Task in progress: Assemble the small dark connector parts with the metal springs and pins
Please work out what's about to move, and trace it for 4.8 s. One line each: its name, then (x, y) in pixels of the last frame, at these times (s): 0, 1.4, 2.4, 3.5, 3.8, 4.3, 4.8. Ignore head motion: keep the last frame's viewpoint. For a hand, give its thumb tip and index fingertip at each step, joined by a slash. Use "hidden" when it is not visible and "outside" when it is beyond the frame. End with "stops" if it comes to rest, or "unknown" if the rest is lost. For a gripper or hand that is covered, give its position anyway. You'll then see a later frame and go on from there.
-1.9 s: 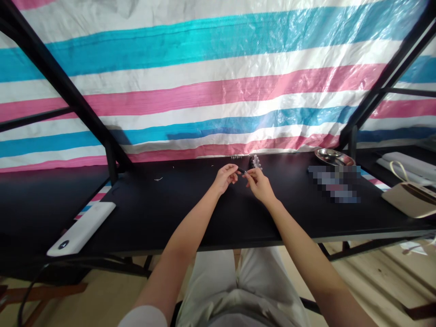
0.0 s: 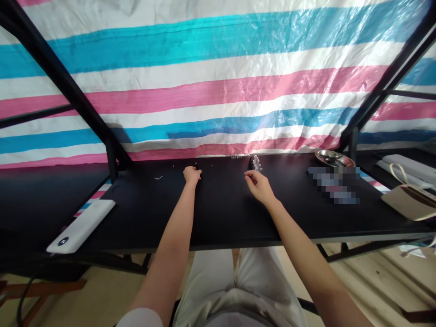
small dark connector with metal ends: hidden hidden (229, 172) (237, 180) stops
left hand: (199, 172)/(199, 173) (251, 181)/(254, 169) (228, 174)/(225, 173) (237, 185)/(236, 181) stops
right hand: (247, 178)/(244, 175) (258, 178)/(261, 177) (246, 179)/(245, 177) (244, 183)/(242, 181) (244, 183)/(242, 181) (244, 183)/(241, 179) (243, 185)/(239, 178)

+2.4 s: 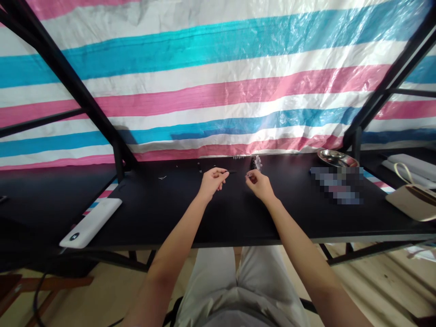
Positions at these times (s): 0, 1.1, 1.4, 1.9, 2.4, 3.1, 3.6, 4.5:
small dark connector with metal ends: (230, 172) (239, 180) (238, 180) (238, 178) (237, 178) (237, 179) (218, 173) (207, 167)
left hand: (229, 173)/(227, 173) (238, 184)/(237, 181) (241, 183)/(240, 180) (242, 182)/(241, 179) (241, 182)/(240, 180) (243, 182)/(242, 179) (222, 178)/(222, 176) (210, 170)/(208, 172)

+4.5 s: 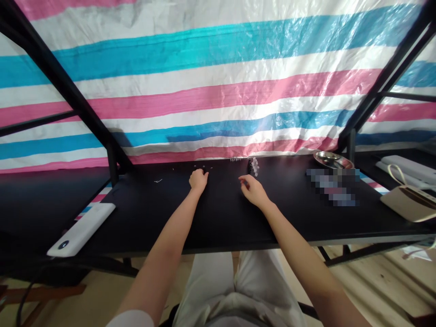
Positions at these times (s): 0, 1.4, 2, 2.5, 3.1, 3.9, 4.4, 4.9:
small dark connector with metal ends: hidden hidden hidden hidden (240, 172) (230, 173) (230, 176) (236, 180)
left hand: (207, 173)/(205, 175) (205, 177)/(202, 178) (239, 178)/(241, 168) (249, 178)/(249, 169) (239, 171)/(237, 172) (228, 172)/(224, 177) (229, 175)/(226, 179) (233, 179)/(230, 181)
right hand: (244, 186)/(239, 180) (244, 184)/(240, 179) (260, 180)/(257, 179) (257, 183)/(256, 180) (255, 178)/(259, 175) (254, 175)/(257, 176) (246, 183)/(246, 183) (242, 187)/(243, 186)

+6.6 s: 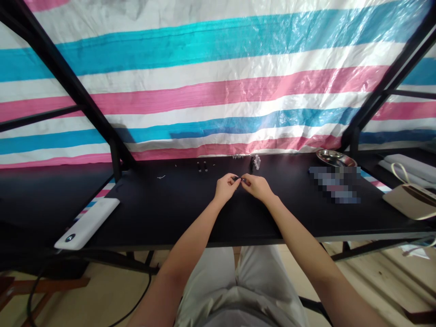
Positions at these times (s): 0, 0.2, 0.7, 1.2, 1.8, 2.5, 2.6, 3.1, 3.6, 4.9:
small dark connector with metal ends: (239, 179) (239, 179) (240, 180) (243, 175) (218, 167) (212, 166) stops
left hand: (241, 180)/(239, 179) (241, 180)/(239, 180) (242, 181)/(240, 181) (213, 169)/(215, 173) (204, 175)/(207, 176) (207, 174)/(210, 175) (208, 174)/(210, 175) (209, 174)/(211, 175) (210, 172)/(212, 175) (253, 172)/(255, 158)
right hand: (243, 182)/(242, 180) (242, 182)/(242, 180) (242, 184)/(240, 181) (242, 180)/(244, 181) (219, 171)/(218, 169) (213, 172)/(213, 170) (213, 172)/(213, 170) (214, 173)/(215, 170) (242, 180)/(242, 180) (259, 169)/(259, 171)

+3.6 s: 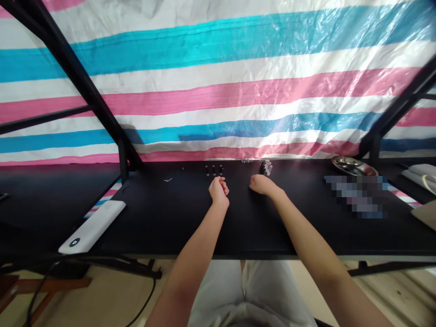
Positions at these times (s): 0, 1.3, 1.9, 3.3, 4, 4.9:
small dark connector with metal ends: hidden hidden (264, 170) (253, 175) stops
left hand: (220, 177)/(222, 180) (264, 178)/(267, 163) (262, 173)/(264, 170) (250, 169)/(247, 170) (254, 172)/(251, 173) (253, 177)/(251, 178)
right hand: (252, 186)/(252, 186) (270, 175)/(270, 176) (268, 174)/(269, 176) (256, 182)/(258, 181) (254, 180)/(255, 180) (253, 178)/(253, 177)

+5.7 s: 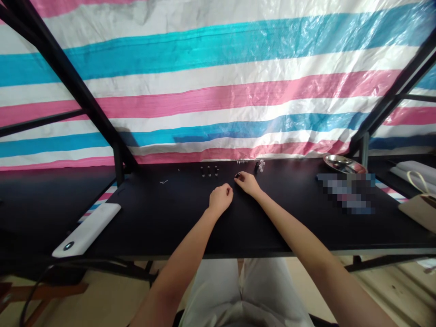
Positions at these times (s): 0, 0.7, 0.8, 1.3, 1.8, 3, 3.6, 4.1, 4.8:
small dark connector with metal ends: (237, 175) (224, 170) stops
small dark connector part: hidden hidden hidden hidden hidden (257, 166) (257, 164) (257, 166) (232, 179)
left hand: (232, 190)/(232, 193) (231, 192)/(230, 196) (231, 192)/(230, 196) (231, 192)/(230, 196) (231, 192)/(230, 195) (232, 192)/(231, 196) (233, 192)/(233, 196) (233, 192)/(232, 196) (229, 177)/(231, 183)
right hand: (236, 179)/(236, 179) (224, 175)/(226, 175) (224, 175)/(225, 175) (226, 177)/(227, 175) (253, 179)/(253, 180) (263, 168)/(264, 170) (256, 168)/(254, 167) (255, 171)/(253, 169) (233, 186)/(228, 183)

